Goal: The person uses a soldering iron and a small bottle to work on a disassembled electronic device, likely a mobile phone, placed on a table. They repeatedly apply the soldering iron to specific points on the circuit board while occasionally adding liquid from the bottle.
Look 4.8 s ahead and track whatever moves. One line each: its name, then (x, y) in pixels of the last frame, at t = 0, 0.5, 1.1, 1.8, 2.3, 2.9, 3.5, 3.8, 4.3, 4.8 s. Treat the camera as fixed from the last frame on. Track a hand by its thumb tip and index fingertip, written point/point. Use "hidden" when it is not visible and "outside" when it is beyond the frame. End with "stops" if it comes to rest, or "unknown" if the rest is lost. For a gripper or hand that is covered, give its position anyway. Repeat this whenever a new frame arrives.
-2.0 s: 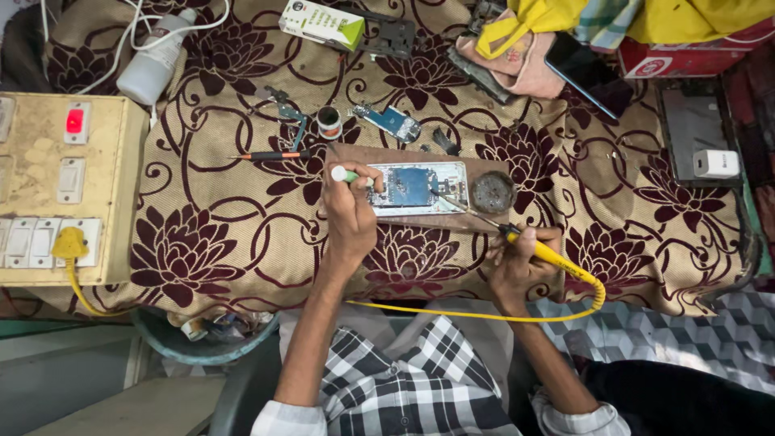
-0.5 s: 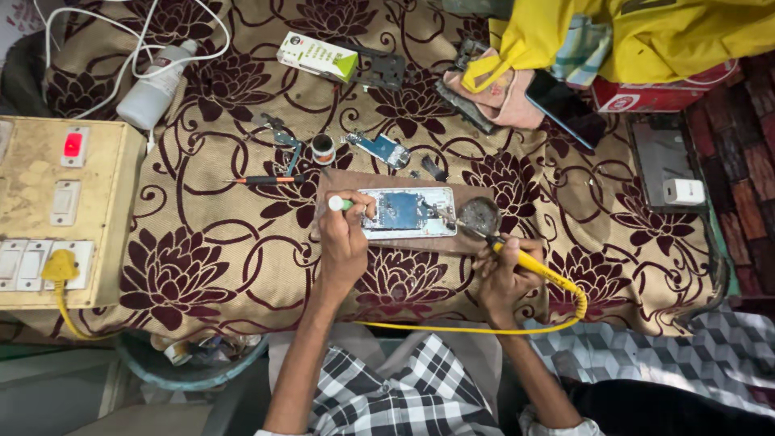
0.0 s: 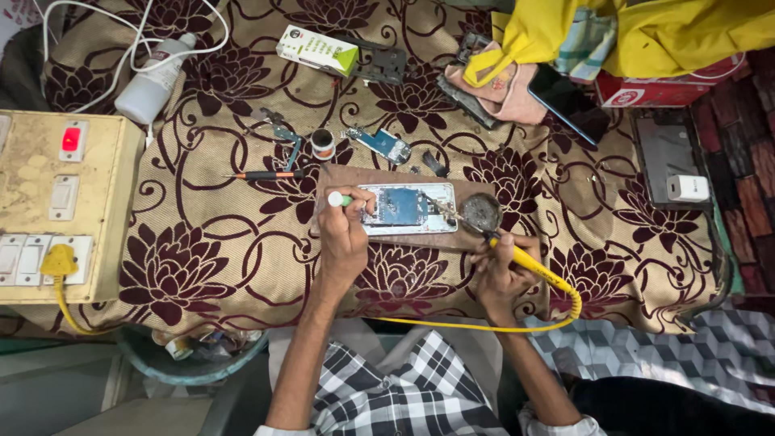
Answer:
yellow soldering iron: (513, 252) (542, 249) (620, 283) (578, 324) (578, 325) (565, 331) (578, 309) (570, 320) (583, 318) (577, 333)
green screwdriver with white cap: (341, 200) (341, 192) (407, 222) (481, 255) (468, 293) (452, 298) (457, 293) stops
round tin of metal wool: (480, 212) (480, 212) (491, 202) (492, 225) (474, 240) (463, 243) (460, 239) (458, 238) (460, 243) (467, 246)
left hand: (356, 198)/(364, 203) (355, 199)/(367, 205) (516, 240)/(465, 196) (494, 248)/(476, 204) (470, 258)/(460, 227) (462, 269)/(441, 227) (464, 258)/(442, 229) (456, 262)/(437, 227) (465, 265)/(443, 234) (469, 270)/(441, 233)
right hand: (506, 241)/(501, 240) (543, 236)/(537, 233) (635, 267)/(622, 271) (578, 313)/(585, 301) (564, 299)/(566, 302) (563, 316)/(563, 305) (574, 282)/(571, 289) (568, 293)/(559, 308) (585, 297)/(580, 298) (574, 315)/(570, 314)

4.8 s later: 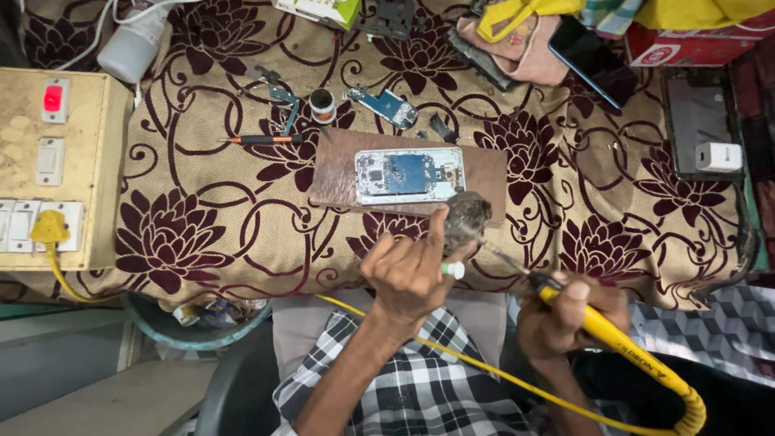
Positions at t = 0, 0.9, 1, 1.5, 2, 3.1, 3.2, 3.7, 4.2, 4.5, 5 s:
yellow soldering iron: (579, 312) (583, 312) (609, 309) (627, 288) (576, 254) (510, 239) (507, 241) (517, 246) (516, 240) (521, 239) (522, 237)
green screwdriver with white cap: (453, 269) (462, 268) (460, 263) (475, 200) (416, 228) (298, 161) (313, 162) (313, 150) (321, 157) stops
round tin of metal wool: (466, 219) (471, 219) (471, 220) (480, 186) (473, 184) stops
opened white phone with blue circuit board: (409, 176) (409, 176) (409, 176) (409, 176) (409, 176) (391, 181) (395, 185) (395, 178) (395, 180) (395, 173) (395, 173)
left hand: (467, 245)/(439, 204) (467, 244)/(453, 202) (465, 243)/(449, 202) (504, 212)/(458, 167) (414, 217)/(403, 196) (286, 160)/(311, 150) (306, 162)/(328, 152) (311, 150)/(330, 141) (320, 157)/(341, 150) (324, 160)/(340, 151) (329, 164)/(343, 154)
right hand: (578, 295)/(573, 292) (582, 280)/(569, 296) (611, 279)/(599, 293) (660, 290)/(584, 294) (584, 249)/(560, 238) (496, 248)/(512, 219) (490, 250)/(506, 221) (506, 237)/(512, 223) (514, 242)/(515, 216) (515, 226)/(512, 223) (518, 223)/(511, 221)

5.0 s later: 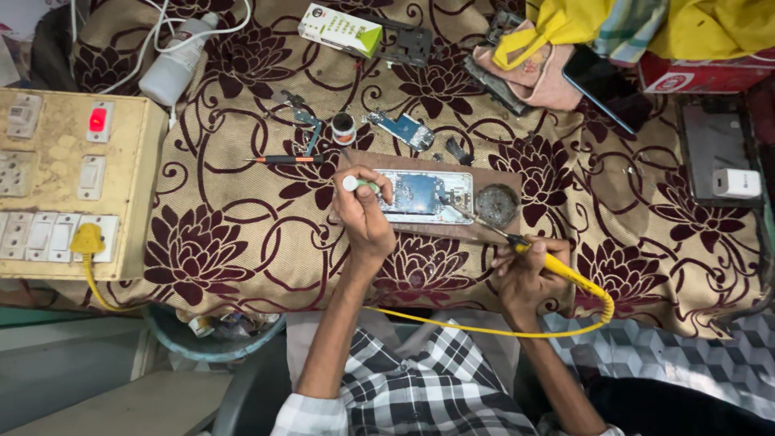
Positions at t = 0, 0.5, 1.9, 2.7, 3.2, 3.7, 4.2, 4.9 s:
yellow soldering iron: (545, 259) (542, 255) (541, 227) (543, 239) (537, 240) (525, 252) (523, 262) (512, 272)
green screwdriver with white cap: (357, 184) (361, 189) (358, 183) (355, 182) (352, 175) (348, 155) (349, 156) (354, 158)
left hand: (362, 188)/(373, 178) (365, 193)/(377, 181) (362, 186)/(378, 167) (360, 186)/(373, 164) (357, 177)/(371, 160) (353, 161)/(369, 150) (353, 160)/(371, 156) (358, 165)/(374, 154)
right hand: (541, 246)/(533, 243) (540, 242)/(531, 241) (516, 220)/(540, 212) (530, 214)/(526, 231) (523, 215)/(549, 222) (520, 222)/(513, 245) (517, 233)/(506, 250) (514, 254)/(504, 260)

